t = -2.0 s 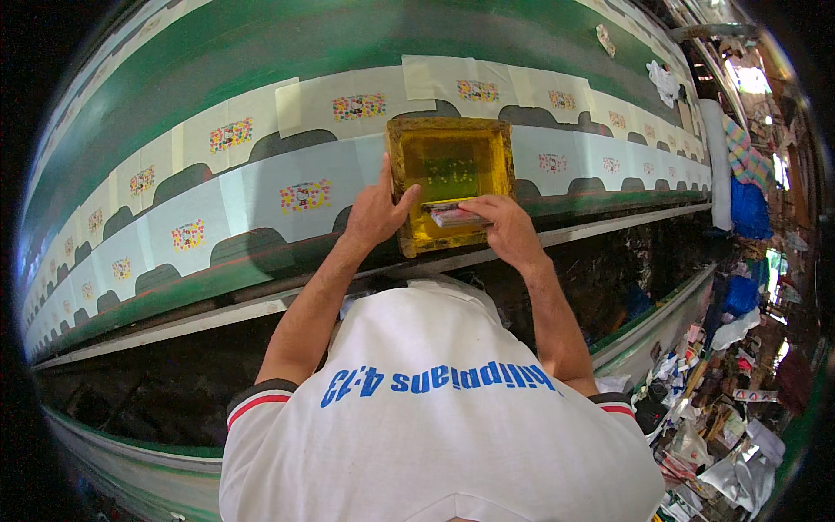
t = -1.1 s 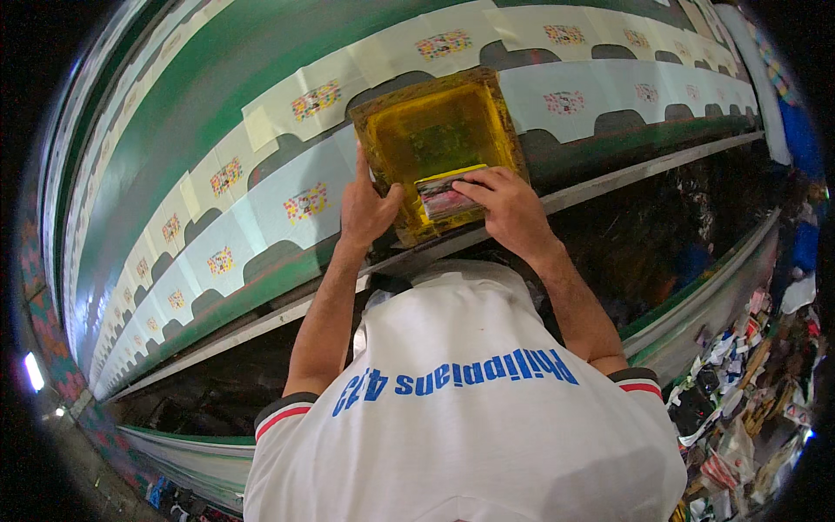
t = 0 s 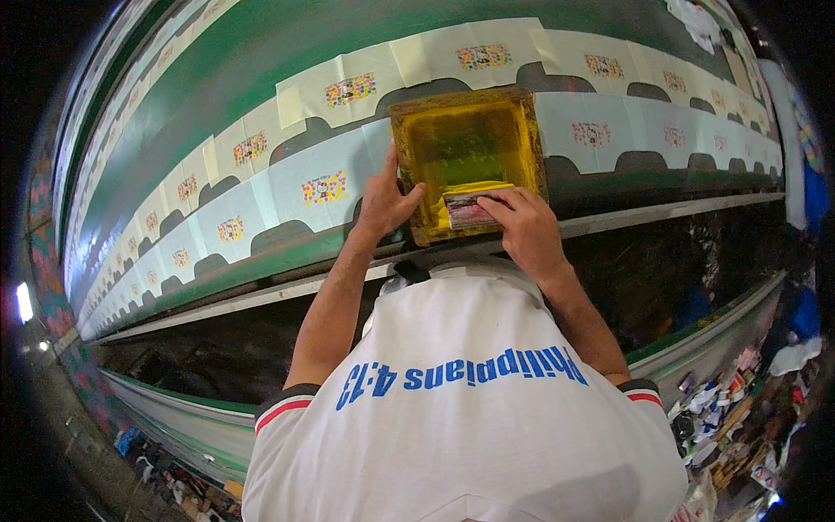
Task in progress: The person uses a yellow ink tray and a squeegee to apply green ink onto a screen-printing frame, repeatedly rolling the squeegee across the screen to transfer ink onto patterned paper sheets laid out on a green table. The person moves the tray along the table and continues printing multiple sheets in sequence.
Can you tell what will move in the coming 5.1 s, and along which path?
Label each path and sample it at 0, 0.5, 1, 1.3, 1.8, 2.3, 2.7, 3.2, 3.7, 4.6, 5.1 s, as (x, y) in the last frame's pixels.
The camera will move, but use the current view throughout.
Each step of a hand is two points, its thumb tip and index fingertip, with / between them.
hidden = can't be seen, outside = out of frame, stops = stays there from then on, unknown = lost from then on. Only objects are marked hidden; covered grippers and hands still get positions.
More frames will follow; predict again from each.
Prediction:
yellow screen-printing frame: (468, 164) (469, 164) (473, 162) (473, 163) (532, 153) (606, 149) (604, 148) (593, 148) (594, 145) (604, 147) (683, 144)
ink-stained squeegee: (476, 207) (468, 139) (476, 158) (479, 199) (524, 194) (595, 185) (594, 182) (595, 178) (594, 117) (596, 182) (674, 173)
left hand: (420, 186)/(389, 135) (428, 185)/(395, 135) (432, 182)/(400, 135) (430, 181)/(397, 135) (460, 172)/(434, 121) (535, 157)/(510, 114) (527, 158)/(507, 114) (542, 160)/(515, 112) (552, 162)/(518, 114) (546, 162)/(521, 111) (628, 154)/(610, 104)
right hand: (506, 217)/(484, 196) (499, 144)/(474, 127) (509, 163)/(478, 146) (511, 209)/(484, 189) (548, 206)/(532, 185) (608, 198)/(600, 179) (608, 192)/(598, 173) (617, 189)/(601, 169) (617, 125)/(598, 108) (620, 195)/(605, 174) (684, 187)/(678, 168)

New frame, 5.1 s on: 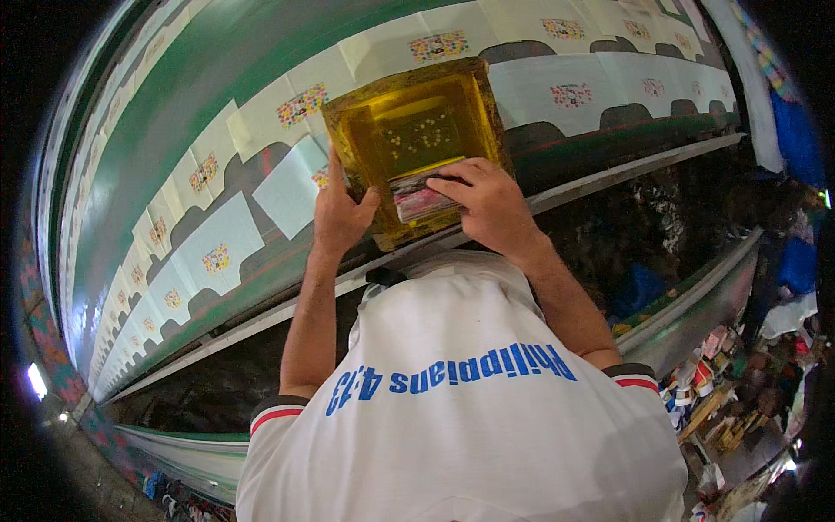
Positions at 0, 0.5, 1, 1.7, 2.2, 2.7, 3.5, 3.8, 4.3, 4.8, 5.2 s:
yellow screen-printing frame: (417, 150) (452, 142) (454, 143) (443, 147) (445, 145) (445, 145) (445, 145) (444, 147) (467, 139) (578, 107) (585, 106)
ink-stained squeegee: (427, 193) (450, 188) (448, 190) (428, 130) (450, 171) (458, 184) (464, 186) (460, 183) (468, 185) (579, 147) (581, 146)
light blue printed shirt panel: (308, 183) (308, 183) (308, 183) (308, 183) (321, 180) (291, 200) stops
left hand: (370, 189)/(325, 143) (388, 179)/(356, 135) (388, 179)/(357, 135) (398, 176)/(361, 142) (269, 191)/(256, 187) (223, 199)/(203, 192) (242, 207)/(225, 198) (399, 165)/(364, 139) (415, 169)/(364, 128) (519, 125)/(483, 84) (520, 122)/(489, 82)
right hand: (459, 202)/(432, 183) (475, 198)/(454, 182) (470, 195)/(451, 180) (456, 125)/(431, 115) (487, 170)/(452, 155) (497, 189)/(460, 171) (508, 195)/(467, 174) (498, 190)/(462, 170) (503, 192)/(477, 173) (598, 157)/(583, 140) (600, 155)/(584, 138)

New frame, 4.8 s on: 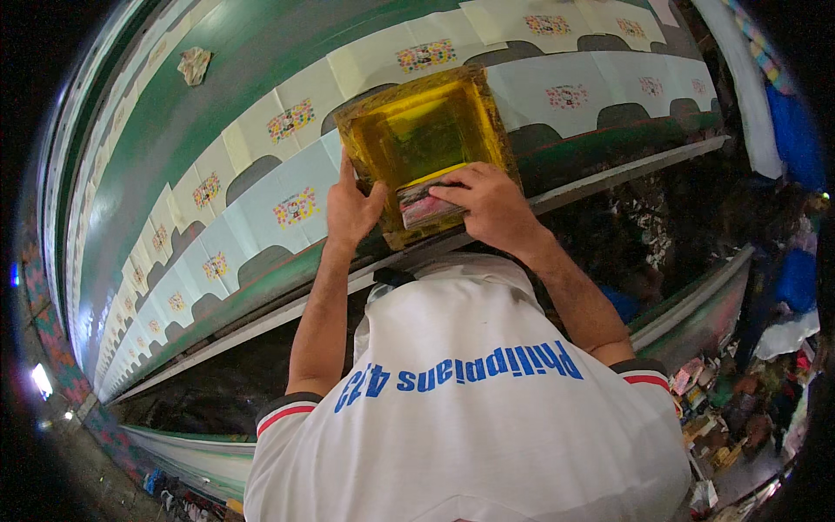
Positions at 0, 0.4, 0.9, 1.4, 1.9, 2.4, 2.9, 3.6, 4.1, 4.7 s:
yellow screen-printing frame: (428, 154) (437, 151) (435, 152) (441, 153) (441, 155) (438, 155) (445, 150) (575, 107) (577, 106) (568, 112)
ink-stained squeegee: (432, 201) (421, 203) (440, 187) (482, 190) (468, 116) (487, 181) (452, 194) (497, 168) (494, 161) (516, 109)
left hand: (380, 181)/(344, 144) (383, 177)/(351, 139) (389, 176)/(355, 137) (399, 177)/(358, 139) (405, 179)/(364, 143) (402, 174)/(360, 147) (400, 181)/(351, 138) (513, 130)/(478, 88) (515, 129)/(485, 86) (520, 131)/(484, 84)
right hand: (460, 208)/(437, 192) (465, 204)/(439, 188) (463, 190)/(440, 176) (484, 198)/(451, 182) (463, 121)/(430, 107) (493, 189)/(458, 172) (499, 195)/(466, 175) (599, 156)/(583, 139) (600, 152)/(585, 137) (587, 106)/(569, 91)

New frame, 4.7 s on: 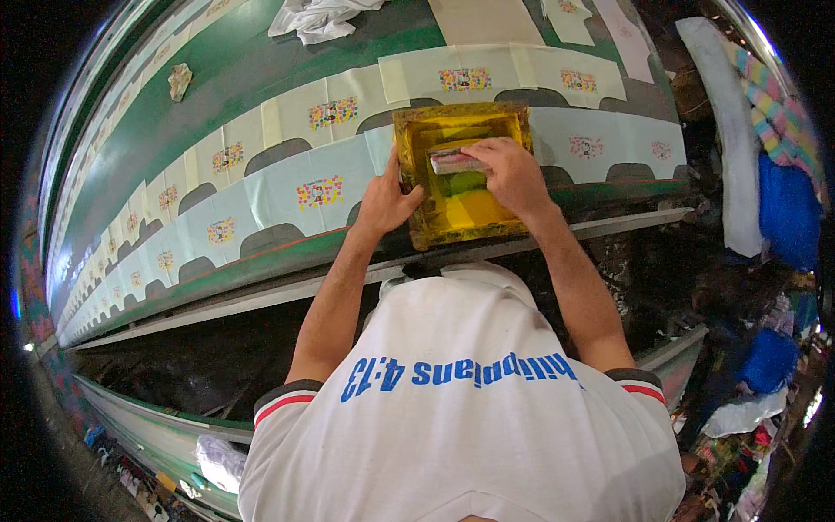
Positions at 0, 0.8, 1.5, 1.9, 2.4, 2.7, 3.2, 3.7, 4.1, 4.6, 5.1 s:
yellow screen-printing frame: (466, 174) (465, 176) (561, 157) (579, 159) (554, 147) (458, 175) (419, 194) (468, 148) (573, 153) (566, 162) (572, 159)
ink-stained squeegee: (462, 161) (478, 208) (502, 206) (499, 207) (462, 229) (424, 250) (424, 250) (424, 250) (424, 250) (510, 228) (486, 218)
light blue printed shirt panel: (586, 147) (586, 147) (586, 147) (586, 147) (586, 147) (586, 147) (568, 143) (513, 148) stops
left hand: (417, 189)/(390, 140) (422, 190)/(393, 142) (513, 176)/(487, 122) (531, 170)/(515, 124) (496, 171)/(473, 135) (424, 220)/(392, 192) (393, 251)/(353, 230) (424, 188)/(391, 155) (535, 165)/(507, 114) (533, 173)/(514, 128) (522, 171)/(503, 135)
right hand: (486, 169)/(468, 152) (502, 212)/(475, 192) (591, 205)/(577, 183) (600, 202)/(590, 185) (590, 230)/(581, 200) (590, 162)/(589, 150) (543, 122)/(547, 119) (561, 172)/(548, 174) (636, 200)/(631, 195) (601, 231)/(595, 210) (599, 215)/(592, 194)

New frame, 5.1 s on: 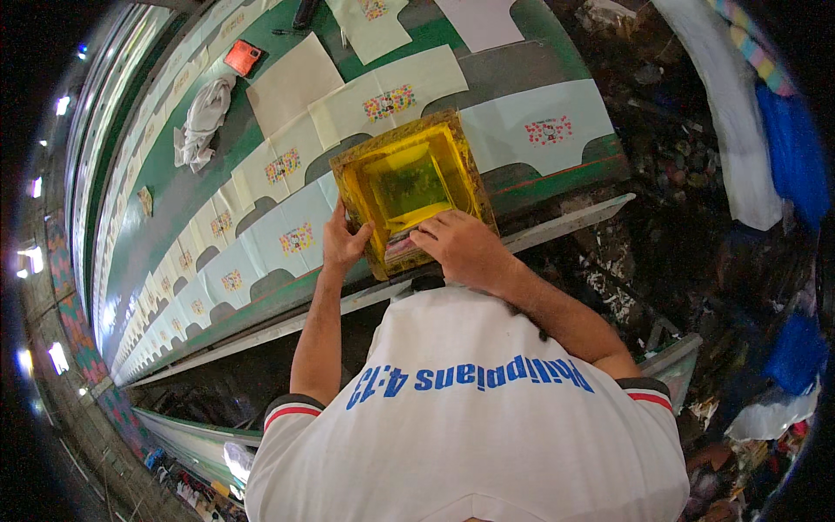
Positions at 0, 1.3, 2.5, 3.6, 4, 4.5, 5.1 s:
yellow screen-printing frame: (412, 192) (424, 187) (537, 143) (549, 144) (542, 147) (545, 144) (547, 139)
ink-stained squeegee: (417, 243) (482, 174) (516, 185) (515, 191) (513, 152) (496, 127) (526, 136)
left hand: (368, 221)/(348, 189) (394, 215)/(356, 178) (484, 169)/(441, 121) (500, 167)/(466, 124) (504, 167)/(475, 131) (505, 160)/(476, 133) (496, 154)/(471, 139)
right hand: (437, 255)/(418, 236) (451, 200)/(423, 187) (574, 197)/(554, 177) (582, 193)/(564, 177) (580, 158)/(560, 140) (557, 127)/(535, 117) (586, 155)/(566, 140)

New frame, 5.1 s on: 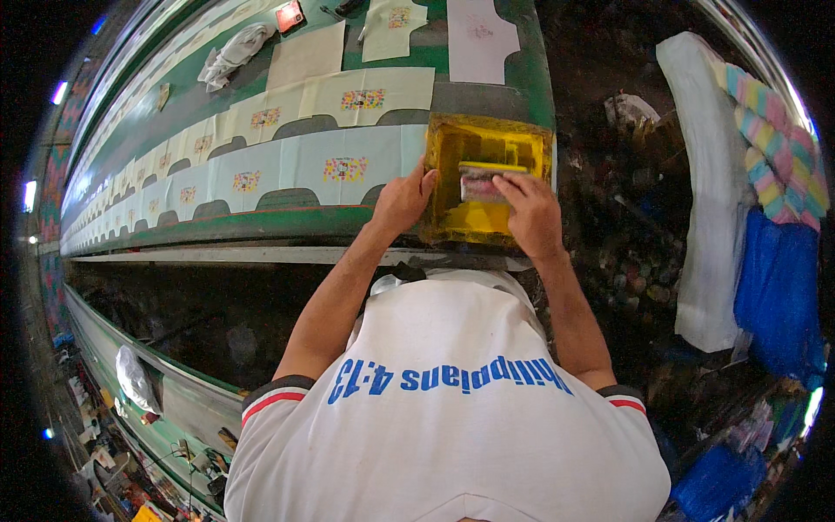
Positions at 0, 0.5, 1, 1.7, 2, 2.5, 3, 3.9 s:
ink-stained squeegee: (491, 184) (498, 146) (480, 208) (469, 212) (472, 200) (472, 142) (468, 226) (498, 198)
right hand: (514, 202)/(497, 180) (520, 160)/(506, 140) (499, 227)/(490, 203) (496, 224)/(478, 202) (502, 215)/(483, 191) (492, 153)/(479, 134) (494, 230)/(474, 213) (524, 208)/(505, 187)

